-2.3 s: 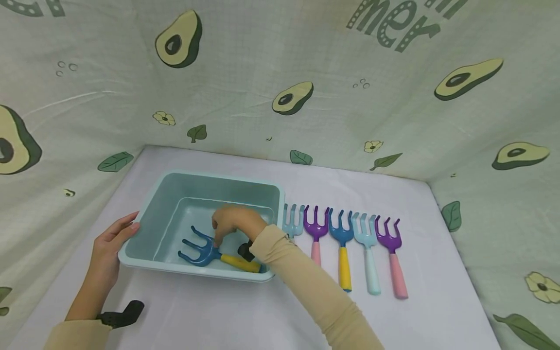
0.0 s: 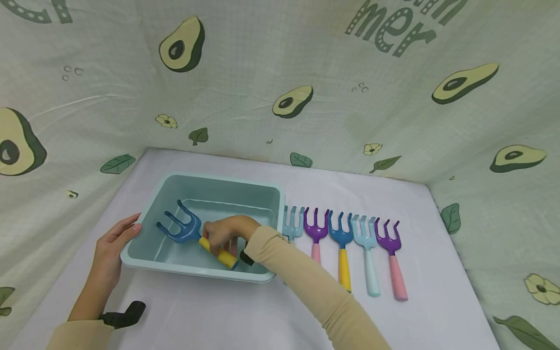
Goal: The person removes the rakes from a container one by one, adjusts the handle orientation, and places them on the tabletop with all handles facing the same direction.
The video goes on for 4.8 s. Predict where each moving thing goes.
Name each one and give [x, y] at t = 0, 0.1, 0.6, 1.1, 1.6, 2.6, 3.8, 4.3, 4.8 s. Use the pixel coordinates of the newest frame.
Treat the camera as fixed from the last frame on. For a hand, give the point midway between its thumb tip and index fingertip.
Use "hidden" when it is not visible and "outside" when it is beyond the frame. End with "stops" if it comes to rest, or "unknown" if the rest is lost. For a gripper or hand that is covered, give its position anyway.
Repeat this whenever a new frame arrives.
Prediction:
blue toy rake with yellow handle: [200, 239] [197, 236] [194, 228] [190, 217] [195, 197] [281, 185] [410, 240] [424, 257] [421, 257]
right hand: [207, 252] [205, 249] [200, 241] [195, 231] [199, 211] [285, 201] [419, 257] [434, 273] [433, 274]

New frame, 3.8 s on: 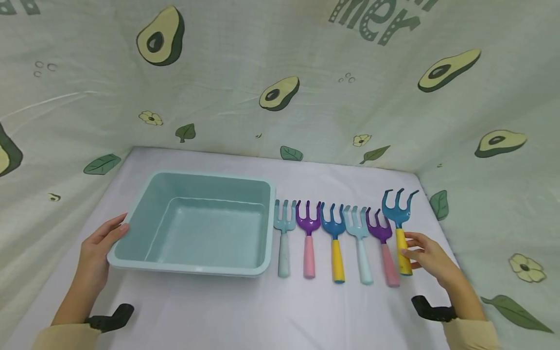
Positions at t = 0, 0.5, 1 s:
blue toy rake with yellow handle: [399, 229] [414, 245] [411, 246]
right hand: [408, 245] [424, 261] [423, 262]

